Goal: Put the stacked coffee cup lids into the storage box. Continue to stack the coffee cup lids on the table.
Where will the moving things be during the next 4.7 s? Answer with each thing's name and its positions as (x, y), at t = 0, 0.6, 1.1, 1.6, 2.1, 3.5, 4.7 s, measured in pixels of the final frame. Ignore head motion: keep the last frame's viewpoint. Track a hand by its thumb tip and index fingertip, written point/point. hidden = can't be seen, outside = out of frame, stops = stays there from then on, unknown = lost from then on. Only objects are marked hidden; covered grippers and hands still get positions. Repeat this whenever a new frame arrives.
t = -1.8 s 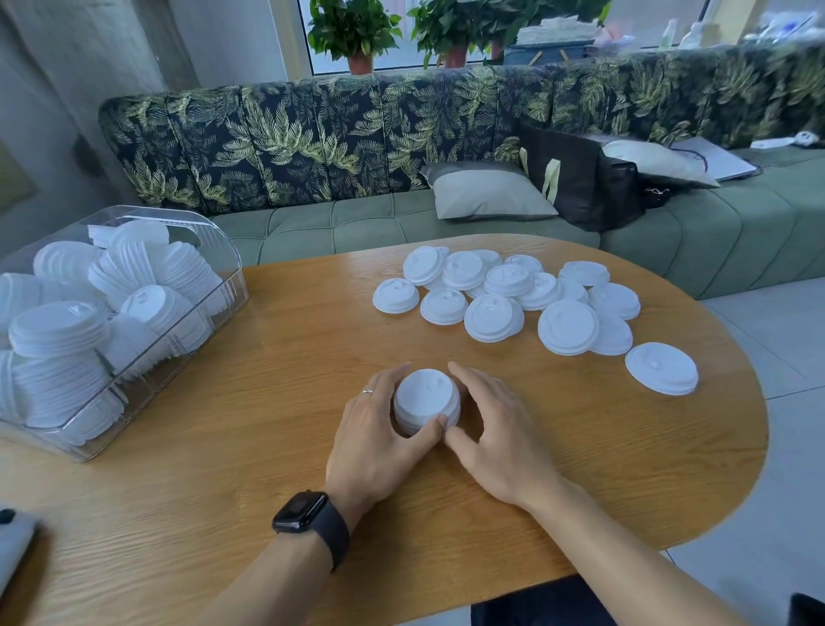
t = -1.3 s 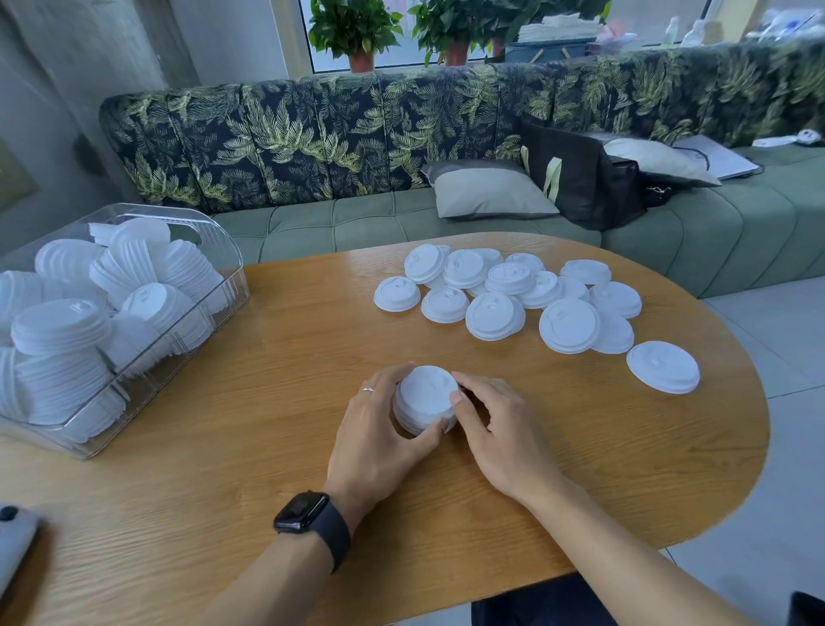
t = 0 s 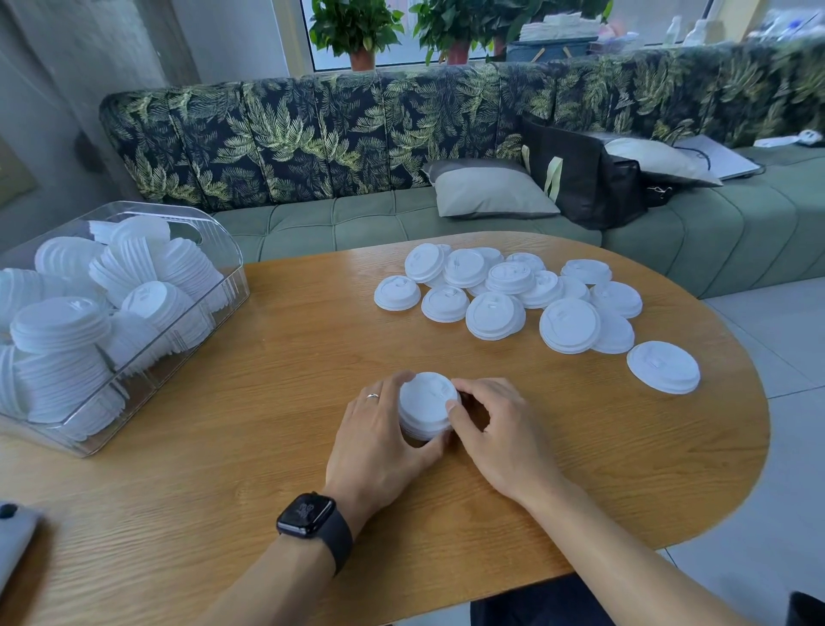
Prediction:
stack of white cup lids: (427, 404) (426, 405) (416, 401) (306, 398) (69, 290) (69, 319) (69, 319)
left hand: (455, 432)/(414, 373) (458, 433)/(413, 372) (446, 428)/(404, 373) (325, 443)/(287, 371) (74, 318)/(16, 258) (326, 402)/(318, 371) (409, 300)/(392, 281)
right hand: (451, 399)/(448, 383) (456, 392)/(454, 371) (443, 394)/(443, 372) (317, 402)/(327, 374) (193, 388)/(195, 377) (410, 410)/(400, 396) (418, 363)/(418, 330)

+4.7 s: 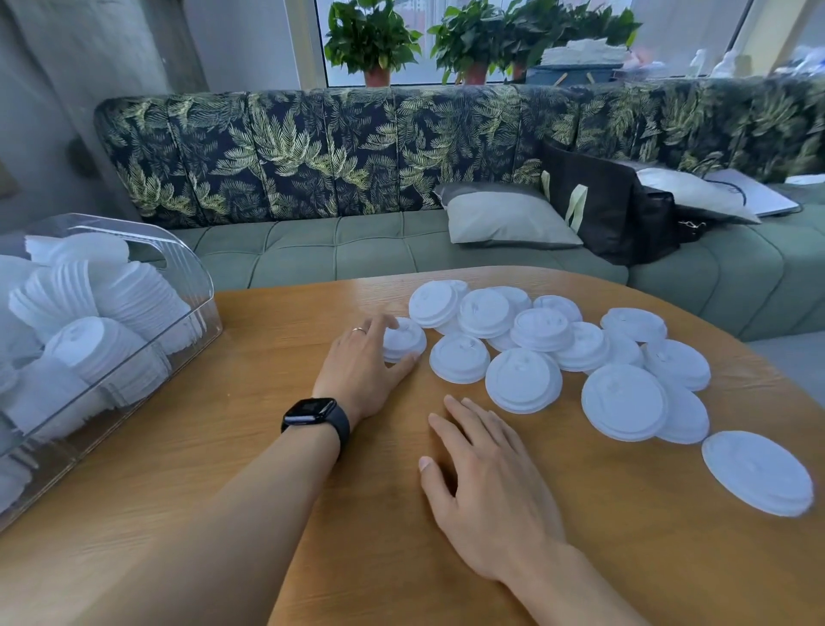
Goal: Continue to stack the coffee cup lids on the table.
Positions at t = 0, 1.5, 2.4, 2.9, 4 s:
white cup lid: (401, 339) (385, 481) stops
white cup lid: (459, 358) (479, 359) (381, 497) (390, 503) (396, 529)
left hand: (416, 352)/(395, 326) (489, 370)/(459, 348) (404, 512)/(365, 431) (404, 515)/(377, 442) (408, 517)/(383, 441)
right hand: (424, 451)/(426, 399) (473, 506)/(467, 454) stops

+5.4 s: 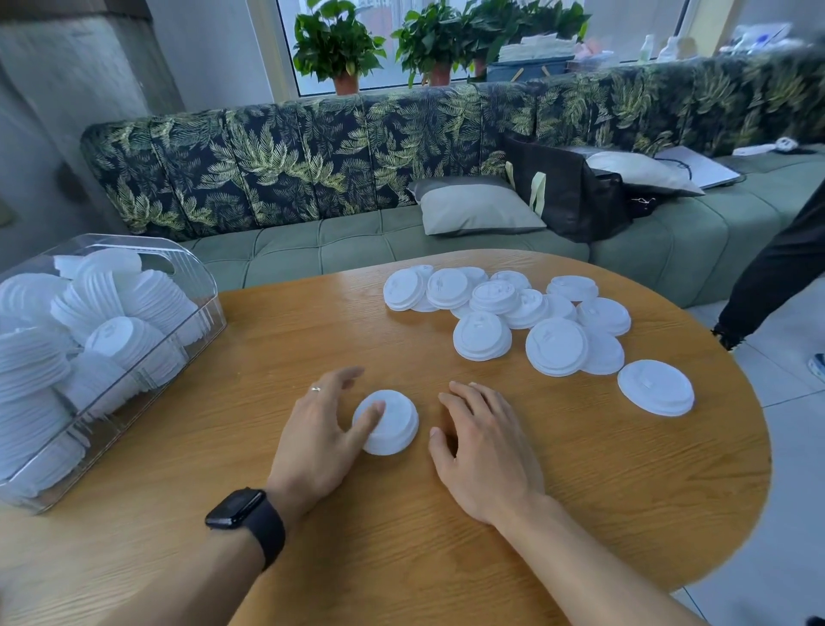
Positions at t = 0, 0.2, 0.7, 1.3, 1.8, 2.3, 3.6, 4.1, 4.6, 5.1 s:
white cup lid: (480, 333) (480, 333) (487, 332) (382, 348) (382, 412) (385, 419) (386, 419) (387, 419) hidden hidden
white cup lid: hidden hidden hidden (485, 334) (485, 334) (485, 334) (476, 346) (466, 338) (389, 415) (381, 422)
left hand: (384, 402)/(365, 369) (409, 358)/(408, 348) (507, 352)/(467, 320) (413, 369)/(376, 322) (406, 437)/(376, 389) (413, 449)/(381, 395) (414, 447)/(379, 386) (414, 448)/(379, 381) (402, 454)/(357, 369) (400, 450)/(370, 394)
right hand: (434, 423)/(440, 391) (440, 415)/(441, 396) (485, 408)/(484, 394) (491, 409)/(491, 398) (490, 412)/(487, 390) (476, 338)/(496, 308) (456, 358)/(489, 328) (447, 353)/(477, 315) (372, 433)/(395, 375) (380, 421)/(397, 381)

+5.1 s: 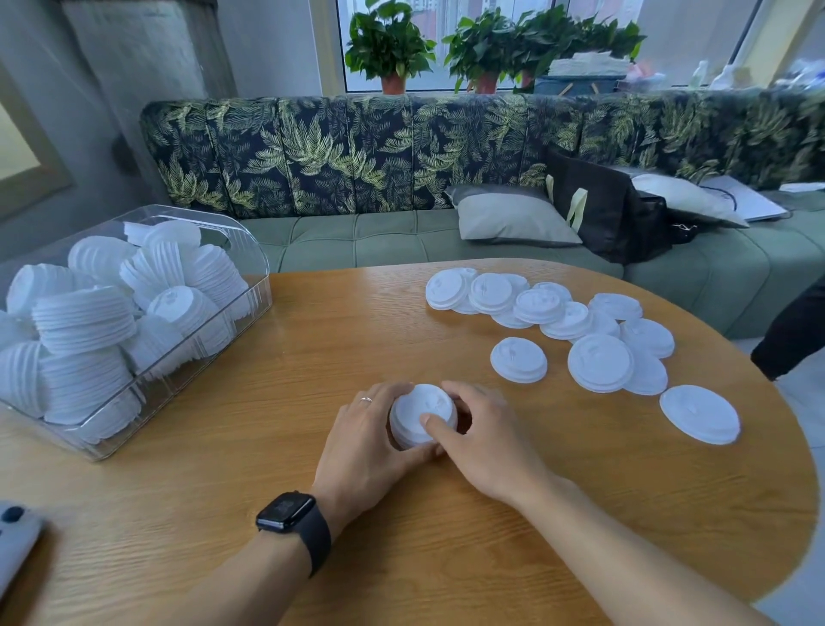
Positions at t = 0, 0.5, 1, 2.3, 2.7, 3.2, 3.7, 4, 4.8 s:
white cup lid: (423, 414) (427, 416) (432, 403) (582, 420) (587, 429) (587, 430) (561, 421) (509, 425) hidden
white cup lid: (518, 360) (518, 360) (518, 360) (533, 356) (540, 361) (537, 364) (511, 355) (476, 379) (475, 426)
left hand: (445, 443)/(416, 386) (435, 448)/(406, 388) (418, 393)/(412, 381) (547, 372)/(511, 338) (546, 371)/(531, 353) (562, 378)/(514, 337) (529, 378)/(487, 326) (490, 414)/(459, 352) (488, 453)/(461, 388)
right hand: (426, 413)/(442, 376) (433, 416)/(445, 397) (438, 410)/(455, 383) (596, 390)/(586, 392) (603, 398)/(591, 400) (602, 401)/(593, 403) (577, 396)/(567, 398) (526, 396)/(512, 400) (503, 393)/(473, 406)

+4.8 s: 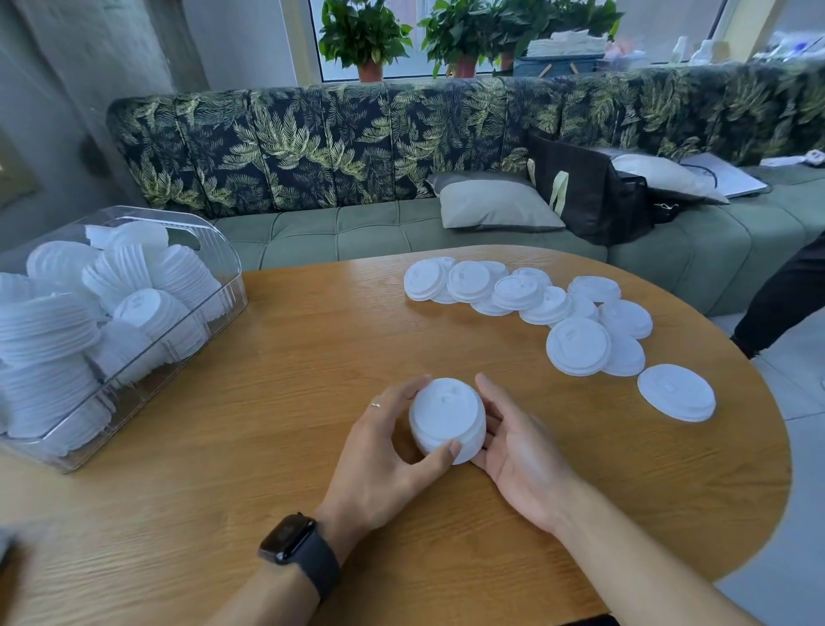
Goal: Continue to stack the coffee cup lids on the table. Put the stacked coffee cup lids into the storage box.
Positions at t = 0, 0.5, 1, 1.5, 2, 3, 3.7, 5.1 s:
white cup lid: (447, 417) (448, 418) (448, 418) (435, 415) (339, 402) (60, 290) (52, 298) (52, 298)
left hand: (462, 444)/(434, 380) (422, 398)/(430, 396) (436, 414)/(430, 394) (457, 454)/(429, 401) (351, 451)/(306, 401) (61, 295)/(5, 274) (221, 340)/(219, 360) (487, 422)/(487, 399)
right hand: (478, 382)/(449, 396) (461, 407)/(448, 391) (469, 394)/(445, 398) (450, 393)/(436, 393) (375, 387)/(354, 397) (330, 437)/(315, 439) (352, 426)/(338, 427) (645, 399)/(700, 362)

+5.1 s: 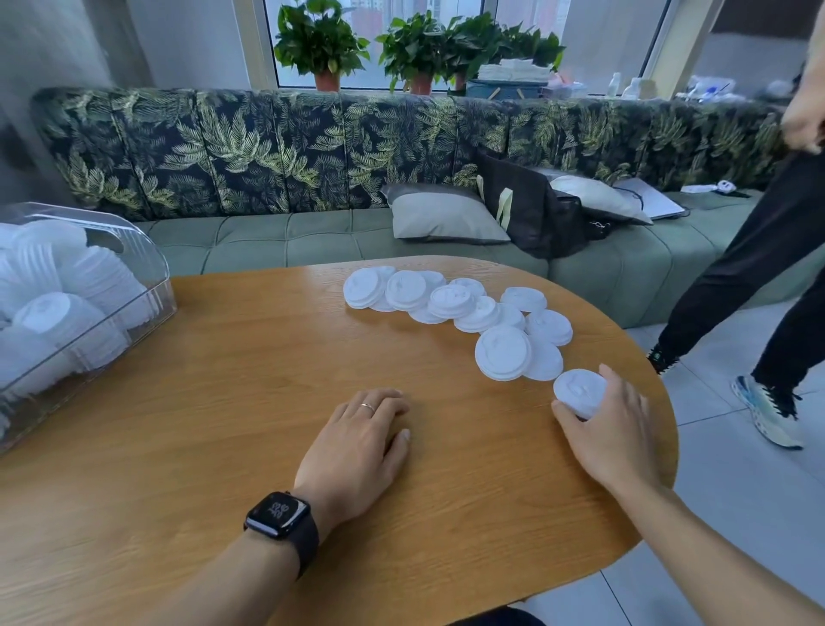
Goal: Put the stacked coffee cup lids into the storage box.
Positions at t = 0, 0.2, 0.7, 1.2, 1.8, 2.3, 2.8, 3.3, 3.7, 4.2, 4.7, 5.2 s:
white cup lid: (583, 392) (588, 393) (410, 430) (365, 389) (393, 426) (370, 409) (376, 414) (373, 414) (367, 407) (343, 388) (360, 405) (366, 408)
white cup lid: (503, 351) (503, 351) (503, 351) (503, 351) (503, 351) (503, 351) (494, 351) (497, 350) (471, 353) (385, 393) (384, 414) hidden
left hand: (409, 426)/(412, 403) (407, 426)/(411, 402) (394, 387)/(407, 390) (366, 401)/(366, 384) (420, 470)/(395, 382) (402, 445)/(366, 381) (406, 451)/(370, 381) (405, 450)/(369, 381) (402, 442)/(363, 380) (381, 411)/(339, 368) (397, 437)/(362, 369) (404, 446)/(359, 364)
right hand: (558, 401)/(606, 367) (566, 398)/(613, 369) (406, 467)/(419, 396) (389, 419)/(410, 384) (423, 404)/(415, 389) (479, 385)/(482, 365) (512, 350)/(536, 341) (506, 351)/(525, 339) (458, 364)/(462, 367) (378, 416)/(378, 406) (398, 391)/(381, 384) (385, 408)/(384, 394)

